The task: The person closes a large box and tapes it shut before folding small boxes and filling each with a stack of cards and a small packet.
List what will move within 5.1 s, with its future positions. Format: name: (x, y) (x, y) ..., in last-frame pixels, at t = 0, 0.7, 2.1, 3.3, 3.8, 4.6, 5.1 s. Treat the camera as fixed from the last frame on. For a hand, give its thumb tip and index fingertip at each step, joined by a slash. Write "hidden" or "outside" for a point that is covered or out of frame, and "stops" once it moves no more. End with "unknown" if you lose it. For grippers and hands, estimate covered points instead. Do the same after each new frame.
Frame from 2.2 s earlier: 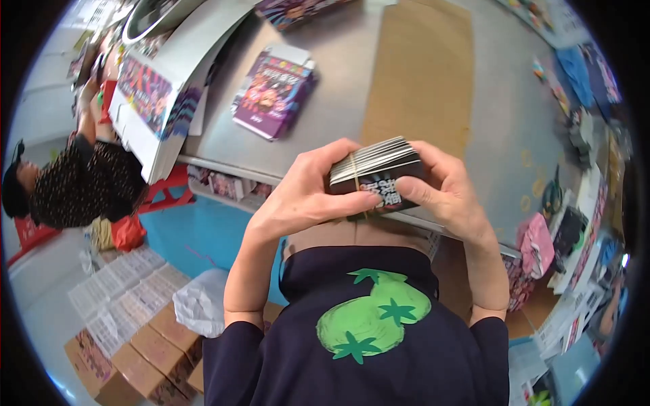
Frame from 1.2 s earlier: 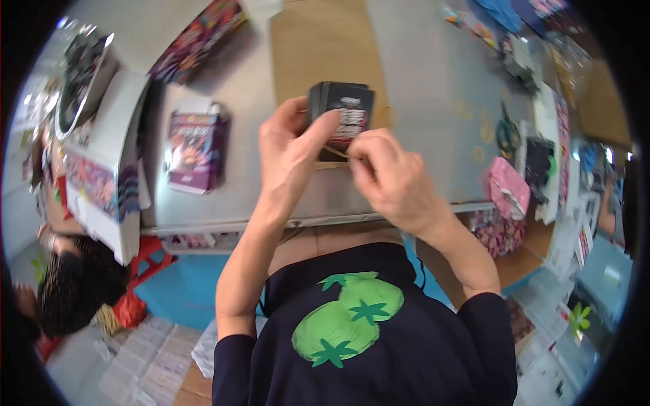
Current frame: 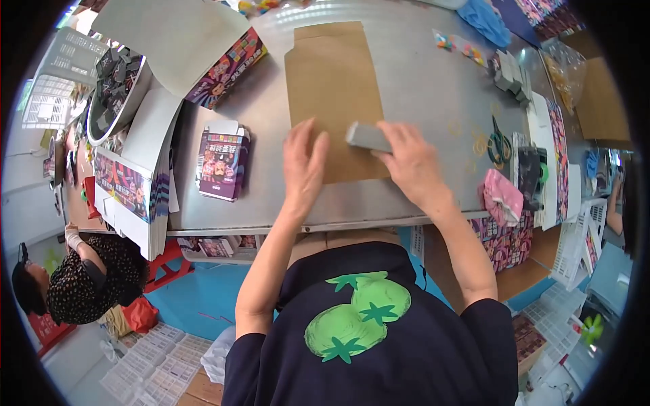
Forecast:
deck of black playing cards: (370, 138) (336, 107) (343, 52) (329, 65) (328, 81) stops
left hand: (327, 139)/(312, 119) (346, 128)/(340, 98) (350, 65)/(340, 30) (354, 99)/(340, 59) (355, 131)/(341, 89) (395, 130)/(386, 89) (489, 215)/(486, 208)
right hand: (384, 150)/(387, 123) (361, 116)/(347, 90) (501, 170)/(506, 160) (470, 160)/(473, 147) (492, 195)/(503, 184) (504, 204)/(508, 195) (522, 220)/(522, 212)

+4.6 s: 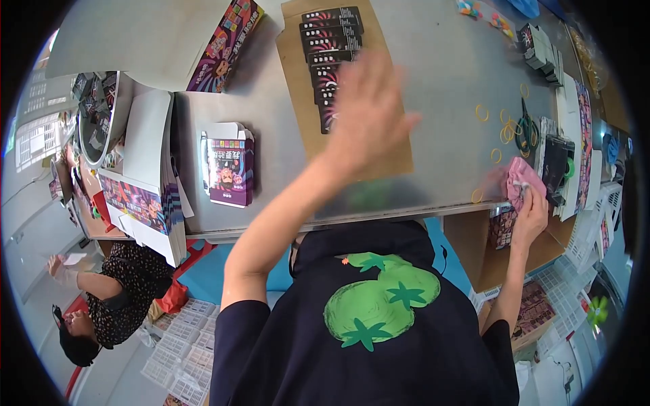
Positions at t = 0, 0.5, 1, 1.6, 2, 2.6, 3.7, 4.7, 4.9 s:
small purple card box: (227, 165) (227, 165) (227, 165) (223, 165) (311, 177) (350, 192) (358, 222) (323, 185) (318, 183)
left hand: (418, 124)/(407, 76) (511, 203)/(508, 195) (386, 164)/(381, 145) (251, 178)/(188, 166) (286, 169)/(274, 153) (315, 175)/(310, 160) (342, 204)/(343, 196) (320, 209)/(286, 150) (320, 209)/(280, 149)
right hand: (527, 194)/(531, 184) (542, 217)/(544, 207) (429, 128)/(421, 117) (212, 155)/(211, 145) (282, 151)/(283, 132) (370, 160)/(368, 146) (377, 195)/(367, 188) (363, 153)/(344, 116) (361, 154)/(345, 113)

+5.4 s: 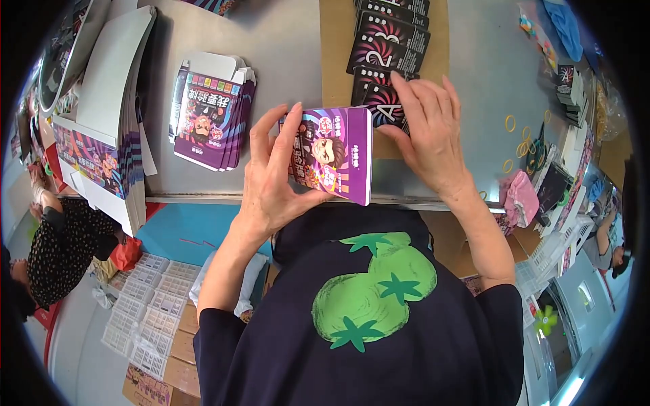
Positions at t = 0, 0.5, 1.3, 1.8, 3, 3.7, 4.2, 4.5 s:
small purple card box: (328, 153) (325, 154) (353, 159) (404, 63) (351, 129) (331, 122) (333, 120) hidden
small stack of black cards: (384, 99) (383, 106) (396, 127) (422, 39) hidden hidden hidden hidden
left hand: (335, 185)/(302, 104) (334, 185)/(295, 106) (348, 194)/(358, 135) (365, 50)/(406, 78) (316, 164)/(333, 120) (301, 146)/(300, 116) (301, 146)/(298, 119) (209, 44)/(182, 12)
right hand: (390, 127)/(395, 74) (392, 126)/(394, 84) (435, 124)/(418, 91) outside (377, 121)/(365, 111) (362, 131)/(340, 106) (368, 126)/(343, 119) unknown

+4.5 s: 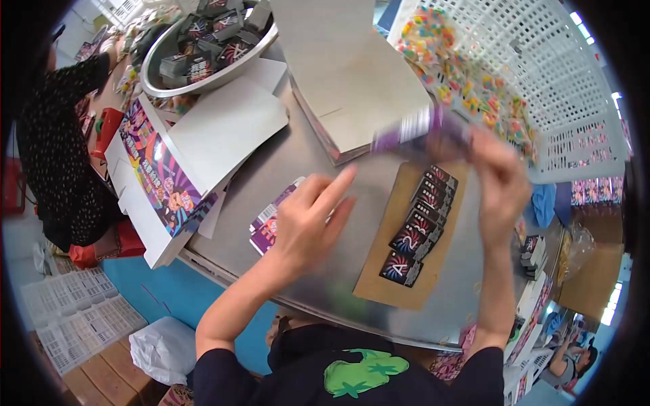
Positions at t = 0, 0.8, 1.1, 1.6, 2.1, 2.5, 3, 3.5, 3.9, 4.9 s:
small purple card box: (425, 137) (363, 84) stops
small purple card box: (272, 221) (272, 221) (296, 227) (368, 269) (382, 297) (361, 323) (363, 328) (360, 330) (359, 327) (366, 270)
left hand: (354, 206)/(355, 177) (282, 212)/(273, 186) (289, 220)/(276, 197) (358, 267)/(354, 245) (366, 280)/(369, 270) (354, 306)/(359, 298) (362, 304)/(368, 299) (352, 328)/(375, 311) (351, 328)/(379, 308) (365, 306)/(365, 248)
right hand: (469, 155)/(466, 143) (342, 191)/(343, 172) (308, 235)/(315, 216) (369, 258)/(374, 249) (395, 296)/(408, 274) (380, 324)/(384, 309) (392, 312)/(384, 307) (377, 325)/(376, 305) (374, 326)/(380, 301) (446, 307)/(461, 290)

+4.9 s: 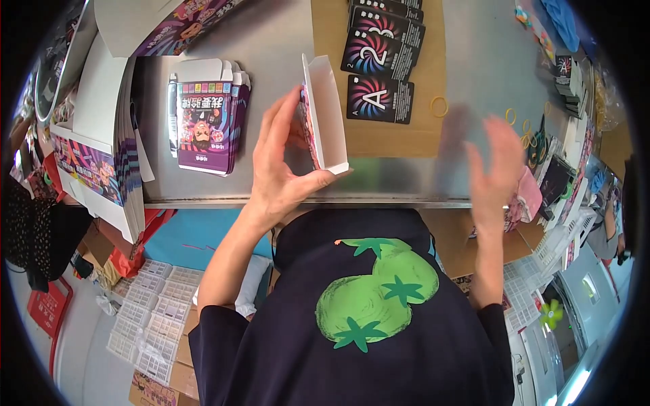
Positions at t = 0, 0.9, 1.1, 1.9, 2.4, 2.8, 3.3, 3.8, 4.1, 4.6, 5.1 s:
small purple card box: (323, 120) (332, 132) (331, 134) (331, 135) (304, 105) (367, 98) (362, 42) (347, 85) (348, 140) (326, 114) (314, 111)
small stack of black cards: (380, 98) (374, 91) (372, 95) (374, 95) (421, 80) (404, 70) (366, 17) (355, 66) (351, 140) (317, 117) hidden
small packet of colorful candy: hidden hidden hidden hidden hidden hidden hidden (363, 77) (387, 108) hidden hidden
left hand: (339, 174)/(299, 90) (345, 173)/(307, 92) (345, 172)/(306, 92) (345, 172)/(307, 92) (304, 166)/(310, 106) (347, 120)/(375, 99) (295, 49)/(361, 71) (275, 99)/(352, 95) (280, 174)/(346, 140) (285, 149)/(299, 115) (275, 132)/(276, 105)
right hand: (473, 150)/(489, 122) (388, 122)/(382, 67) (386, 123)/(381, 67) (387, 118)/(380, 73) (429, 100)/(428, 70) (413, 58)/(374, 21) unknown

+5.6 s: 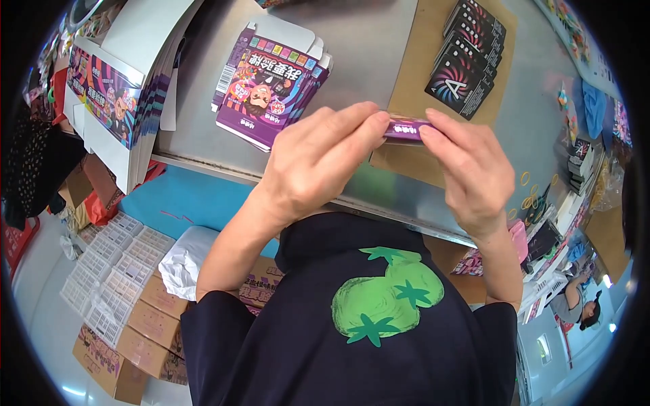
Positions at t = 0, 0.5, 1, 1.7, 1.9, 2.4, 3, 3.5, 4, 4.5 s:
small purple card box: (401, 130) (403, 106) hidden outside hidden hidden hidden hidden hidden hidden
small purple card box: (267, 86) (267, 86) (267, 86) (363, 96) (404, 140) (404, 159) (379, 209) (380, 215) (379, 218) (398, 201)
left hand: (372, 141)/(382, 112) (355, 102)/(367, 60) (299, 98)/(254, 38) (361, 120)/(334, 53) (393, 140)/(390, 88) (395, 135)/(396, 123) (367, 183)/(373, 169) (375, 176)/(382, 171) (367, 206)/(395, 184) (373, 193)/(429, 152)
right hand: (435, 151)/(427, 127) (457, 117)/(447, 101) unknown

